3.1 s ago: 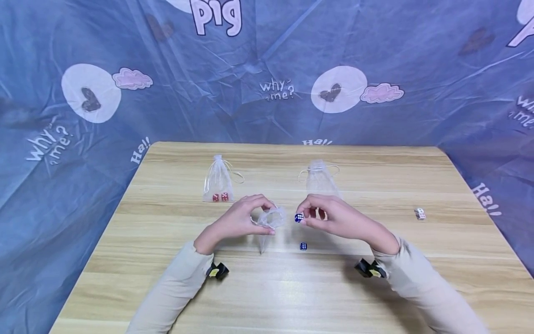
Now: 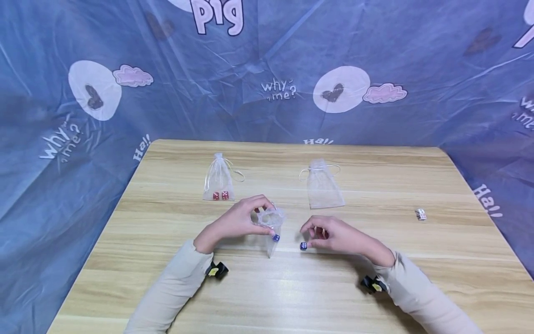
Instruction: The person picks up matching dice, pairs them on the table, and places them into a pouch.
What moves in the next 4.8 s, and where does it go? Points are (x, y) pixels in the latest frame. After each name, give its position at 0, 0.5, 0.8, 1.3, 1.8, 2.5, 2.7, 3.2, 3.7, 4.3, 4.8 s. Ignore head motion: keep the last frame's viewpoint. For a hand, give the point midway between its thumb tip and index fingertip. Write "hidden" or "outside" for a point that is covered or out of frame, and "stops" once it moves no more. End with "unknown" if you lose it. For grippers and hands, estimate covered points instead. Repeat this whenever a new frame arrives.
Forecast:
blue die: (303, 246) (303, 246) (304, 247) (303, 246) (305, 231) (292, 222) (287, 218) (277, 220) (273, 249) stops
right hand: (310, 243) (310, 252) (309, 253) (308, 250) (312, 236) (297, 225) (292, 222) (282, 222) (285, 220) (289, 214) (284, 216)

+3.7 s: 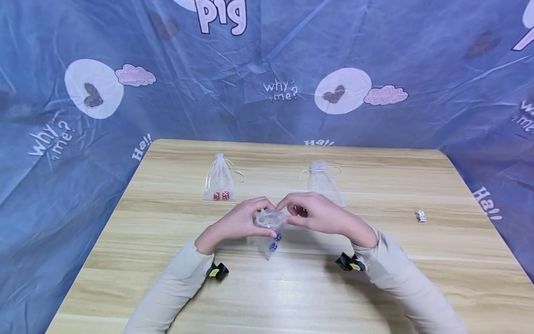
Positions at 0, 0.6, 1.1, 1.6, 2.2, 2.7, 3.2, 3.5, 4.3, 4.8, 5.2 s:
sheer white drawstring pouch: (270, 233) (271, 233) (271, 232) (271, 232) (273, 232) (278, 229) (284, 226) (286, 226) stops
blue die: (278, 238) (279, 237) (279, 237) (278, 238) (278, 238) (283, 236) (288, 234) stops
blue die: (273, 247) (274, 247) (273, 247) (273, 247) (271, 246) (274, 243) (279, 239) (280, 238) (280, 240) (279, 235) (279, 234)
left hand: (280, 228) (281, 228) (280, 228) (280, 228) (278, 226) (277, 221) (275, 220) (274, 220) (260, 214) (255, 212) (264, 217)
right hand: (285, 218) (289, 212) (284, 214) (281, 218) (289, 217) (301, 216) (309, 218) (312, 219) (327, 220) stops

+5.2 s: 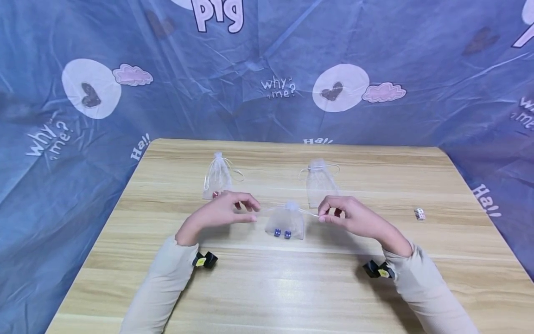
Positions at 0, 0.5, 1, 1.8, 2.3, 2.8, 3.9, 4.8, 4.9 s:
sheer white drawstring pouch: (286, 222) (290, 220) (288, 220) (285, 215) (280, 192) (274, 185) (271, 178) (277, 178) (277, 178)
blue die: (288, 235) (289, 235) (288, 235) (287, 233) (281, 209) (276, 201) (273, 197) stops
blue die: (277, 233) (278, 232) (277, 232) (276, 231) (271, 207) (266, 200) stops
left hand: (262, 216) (284, 216) (283, 216) (279, 213) (274, 186) (268, 177) (262, 174) (280, 165) (283, 165)
right hand: (326, 222) (322, 226) (319, 227) (303, 220) (300, 192) (292, 183) (292, 181) (317, 169) (321, 168)

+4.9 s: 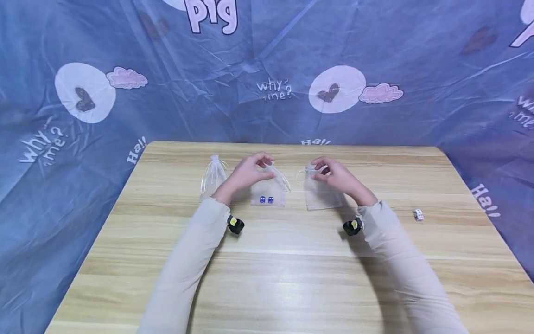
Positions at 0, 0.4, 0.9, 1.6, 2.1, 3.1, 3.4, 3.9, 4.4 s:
left hand: (280, 167) (293, 170) (310, 176) (326, 187) (328, 193) (326, 199) stops
right hand: (318, 170) (330, 171) (340, 176) (360, 178) (375, 182) (407, 196) (420, 201) (431, 213) (433, 218)

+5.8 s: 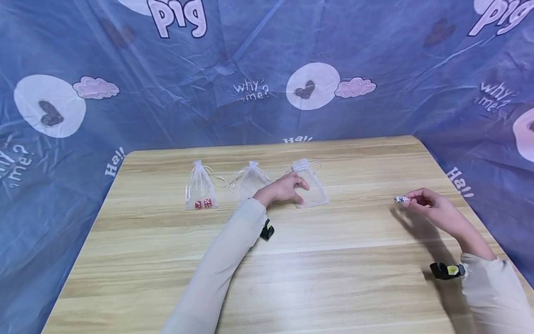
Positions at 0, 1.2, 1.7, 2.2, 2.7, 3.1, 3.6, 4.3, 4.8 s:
white die: (406, 201) (349, 220) (335, 233) (326, 239) stops
right hand: (416, 203) (357, 223) (342, 237) (332, 245) (330, 246) (334, 241) (354, 219) (389, 199) (403, 197)

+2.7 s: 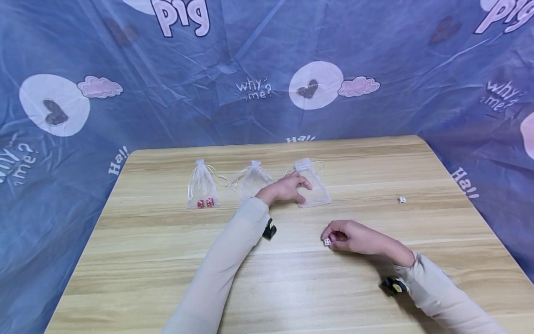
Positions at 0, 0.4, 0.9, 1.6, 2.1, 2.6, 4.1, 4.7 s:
white die: (402, 199) (402, 199) (402, 199) (402, 199) (402, 199) (402, 199) (400, 200) (386, 210)
right hand: (332, 246) (336, 241) (357, 220) (392, 200) (407, 198) (410, 199) (409, 202) (394, 212)

